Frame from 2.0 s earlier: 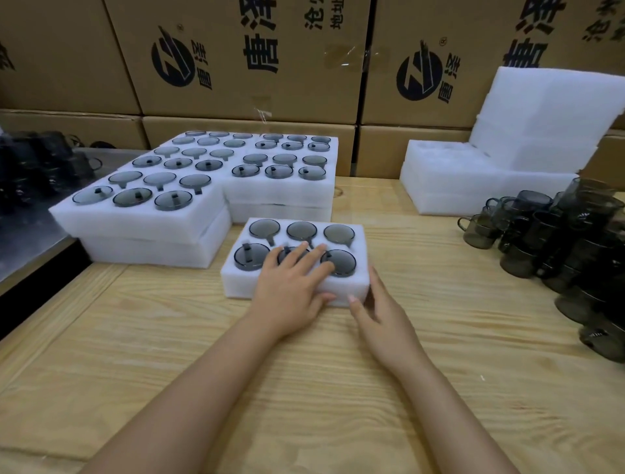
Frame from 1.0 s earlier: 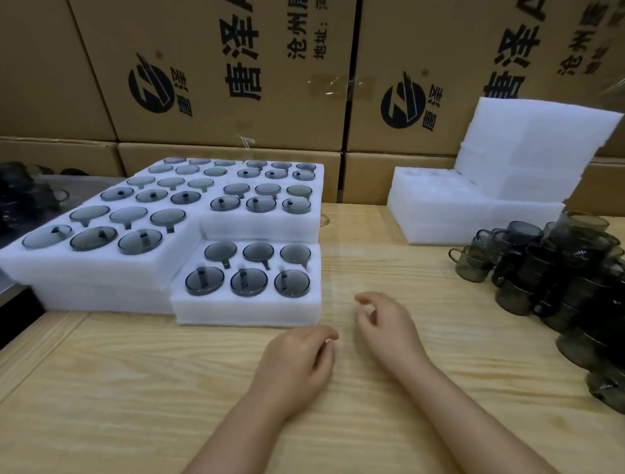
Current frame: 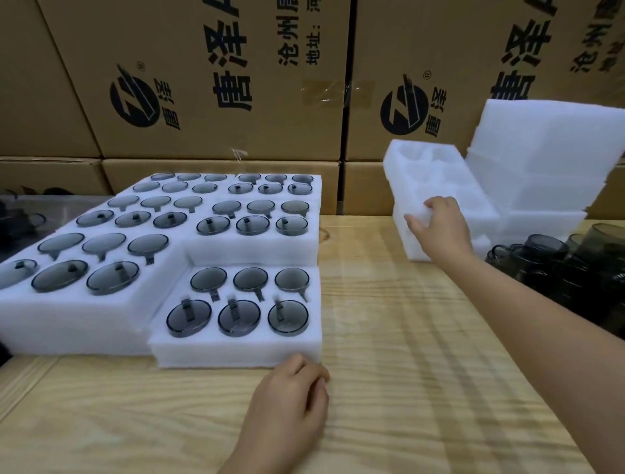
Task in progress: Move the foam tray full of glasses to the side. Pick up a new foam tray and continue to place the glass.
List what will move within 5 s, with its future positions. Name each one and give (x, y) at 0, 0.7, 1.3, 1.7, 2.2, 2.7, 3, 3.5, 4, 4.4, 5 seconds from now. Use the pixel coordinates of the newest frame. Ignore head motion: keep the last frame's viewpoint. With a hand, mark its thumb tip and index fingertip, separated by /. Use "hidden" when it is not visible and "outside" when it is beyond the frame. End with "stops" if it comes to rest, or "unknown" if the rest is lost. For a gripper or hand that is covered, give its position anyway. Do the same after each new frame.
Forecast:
white six-hole foam tray: (437, 184) (410, 408) (413, 454) (418, 456) (421, 460) (422, 462) stops
smoky glass cup with handle: hidden hidden hidden hidden (604, 254) (507, 336) (507, 395) (506, 421) (470, 415) (479, 419) (490, 428)
left hand: (324, 383)/(330, 383) (287, 375)/(295, 352) (328, 402)/(315, 356) (322, 402)/(315, 357) (322, 405)/(316, 357) (326, 406)/(318, 356) (383, 408)/(363, 328) (494, 418)/(477, 346) (461, 387)/(447, 374) (458, 393)/(444, 374) (322, 376)/(325, 352)
right hand: (409, 213)/(426, 203) outside (571, 406)/(554, 417) (564, 244)/(607, 223) (603, 256)/(621, 271) (490, 306)/(507, 305) (489, 371)/(503, 350) (484, 396)/(488, 355) (463, 403)/(438, 368) (464, 404)/(454, 377) (535, 360)/(523, 340)

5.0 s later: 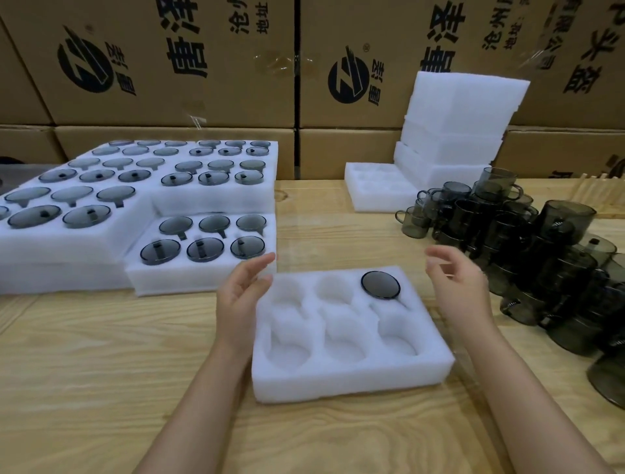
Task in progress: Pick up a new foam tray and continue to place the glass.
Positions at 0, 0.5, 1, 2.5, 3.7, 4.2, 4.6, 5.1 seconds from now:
white six-hole foam tray: (347, 330) (360, 334) (363, 334) (368, 344) (353, 323) stops
smoky glass cup with handle: (465, 217) (457, 215) (433, 207) (348, 290) (340, 281) stops
smoky glass cup with handle: hidden hidden hidden (427, 204) (427, 204) (429, 203) (352, 206) (301, 263)
left hand: (274, 279)/(275, 260) (287, 297)/(291, 274) (287, 297)/(290, 274) (304, 303)/(335, 284) (279, 290)/(273, 259) (276, 289)/(270, 256) (272, 276)/(276, 259) (279, 271)/(280, 264)
right hand: (431, 259)/(424, 246) (458, 217)/(465, 202) (448, 195)/(438, 191) (346, 305)/(330, 266) (404, 207)/(408, 201) (436, 205)/(436, 213) (361, 189)/(370, 214) (302, 238)/(311, 226)

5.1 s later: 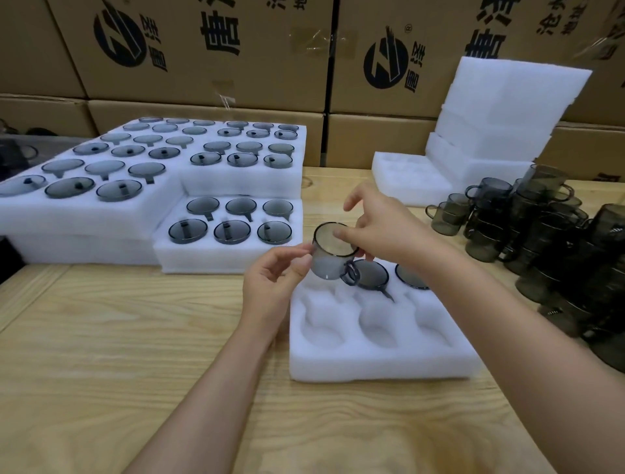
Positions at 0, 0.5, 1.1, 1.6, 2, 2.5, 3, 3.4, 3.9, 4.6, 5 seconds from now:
white six-hole foam tray: (379, 318) (379, 318) (379, 318) (380, 317) (382, 316) (384, 317) (393, 319) stops
smoky glass cup with handle: (334, 252) (320, 269) (319, 276) (329, 274) stops
smoky glass cup with handle: hidden hidden (552, 232) (552, 232) (546, 230) (518, 216) (443, 244) (430, 256) (476, 305) (464, 317) (463, 325)
left hand: (308, 259)/(309, 252) (301, 258)/(307, 254) (303, 263)/(316, 248) (304, 264)/(315, 252) (300, 264)/(313, 251) (312, 267)/(318, 251) (302, 256)/(303, 237) (437, 278)/(422, 214) (449, 318)/(440, 232) (436, 322)/(428, 280) (440, 324)/(426, 295)
right hand: (334, 227)/(344, 215) (332, 246)/(322, 254) (308, 258)/(306, 245) (441, 207)/(453, 198) (548, 244)/(553, 242) (527, 211)/(531, 211) (456, 256)/(459, 249) (440, 270)/(446, 251) (465, 310)/(448, 260) (442, 336)/(416, 281) (435, 327)/(412, 295)

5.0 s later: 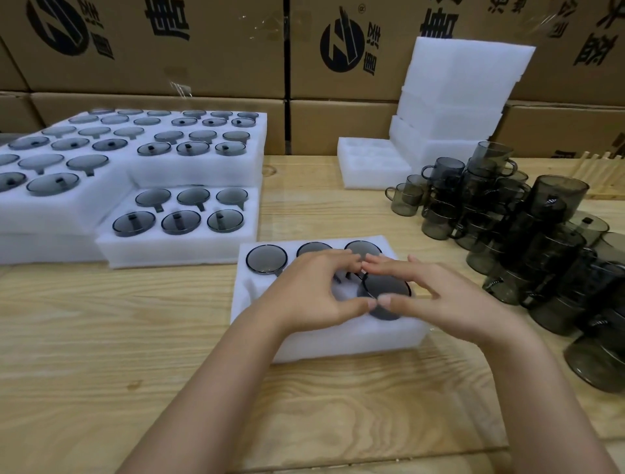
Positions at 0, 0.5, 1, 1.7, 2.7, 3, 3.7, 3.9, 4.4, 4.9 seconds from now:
smoky glass cup with handle: (385, 295) (375, 301) (380, 304) (371, 284) stops
smoky glass cup with handle: (555, 251) (555, 251) (555, 251) (549, 251) (312, 242) (322, 249) (312, 282) (310, 290) stops
left hand: (377, 299)/(370, 272) (356, 278)/(362, 266) (363, 301)/(357, 296) (370, 291)/(364, 273) (336, 276)/(319, 209) (324, 276)/(316, 216) (302, 260)/(326, 248) (317, 278)/(327, 251) (310, 277)/(301, 231) (264, 271)/(278, 240)
right hand: (370, 302)/(352, 272) (355, 262)/(346, 234) (358, 256)/(347, 254) (540, 253)/(543, 267) (309, 252)/(321, 214) (324, 257)/(332, 208) (315, 299)/(301, 249) (307, 303)/(300, 260) (287, 342)/(309, 254) (464, 258)/(500, 241)

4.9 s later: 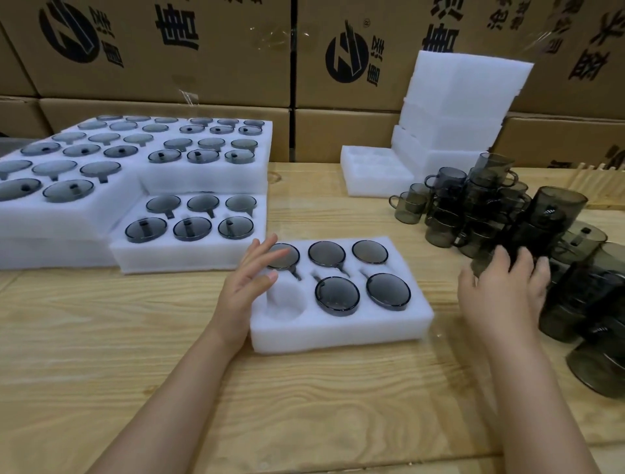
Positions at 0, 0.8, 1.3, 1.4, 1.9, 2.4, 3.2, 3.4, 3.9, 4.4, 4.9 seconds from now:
smoky glass cup with handle: (508, 288) (449, 282) (388, 231) (324, 242) (281, 246) (291, 239) (291, 276) (289, 291) (284, 297) stops
left hand: (277, 278)/(290, 248) (278, 277)/(290, 254) (284, 269)/(289, 239) (282, 268)/(287, 234) (294, 268)/(270, 226) (288, 268)/(268, 232) (264, 254)/(263, 225) (269, 260)/(281, 249) (264, 256)/(280, 235) (271, 274)/(281, 236) (237, 264)/(240, 268)
right hand: (470, 266)/(504, 250) (424, 281)/(456, 263) (365, 222)/(386, 193) (303, 229)/(317, 201) (291, 245)/(313, 225) (291, 249)/(296, 242) (280, 282)/(278, 240) (281, 302)/(264, 260) (266, 268)/(269, 235) (266, 288)/(273, 249) (378, 252)/(387, 238)

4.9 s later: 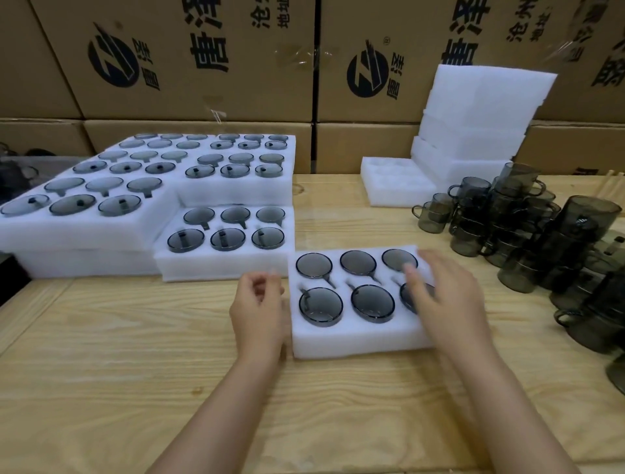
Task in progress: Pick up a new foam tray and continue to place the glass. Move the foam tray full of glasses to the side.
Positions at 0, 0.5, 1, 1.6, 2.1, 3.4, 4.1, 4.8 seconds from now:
white six-hole foam tray: (369, 298) (370, 255) (224, 208) stops
white six-hole foam tray: (397, 180) (397, 180) (397, 180) (397, 180) (397, 180) (390, 288) (390, 358) (373, 339)
smoky glass cup with handle: (399, 260) (403, 223) (268, 183) stops
smoky glass cup with handle: (357, 262) (358, 217) (230, 184) stops
smoky glass cup with handle: (313, 265) (309, 212) (190, 186) stops
smoky glass cup with handle: (416, 298) (423, 262) (268, 205) (263, 208) stops
smoky glass cup with handle: (372, 302) (369, 258) (223, 207) stops
smoky glass cup with handle: (320, 306) (319, 255) (180, 210) (175, 207) stops
left hand: (272, 273)/(275, 277) (327, 259)/(292, 231) (176, 202)/(173, 206) (314, 269)/(319, 247) (347, 300)/(345, 294) (301, 285)/(299, 270) (328, 300)/(332, 270) (306, 296)/(314, 267)
right hand: (409, 262)/(416, 248) (447, 240)/(415, 249) (264, 203)/(276, 180) (275, 236)/(273, 224) (375, 214)/(385, 187) (454, 259)/(457, 250) (433, 312)/(410, 297) (515, 256)/(552, 228)

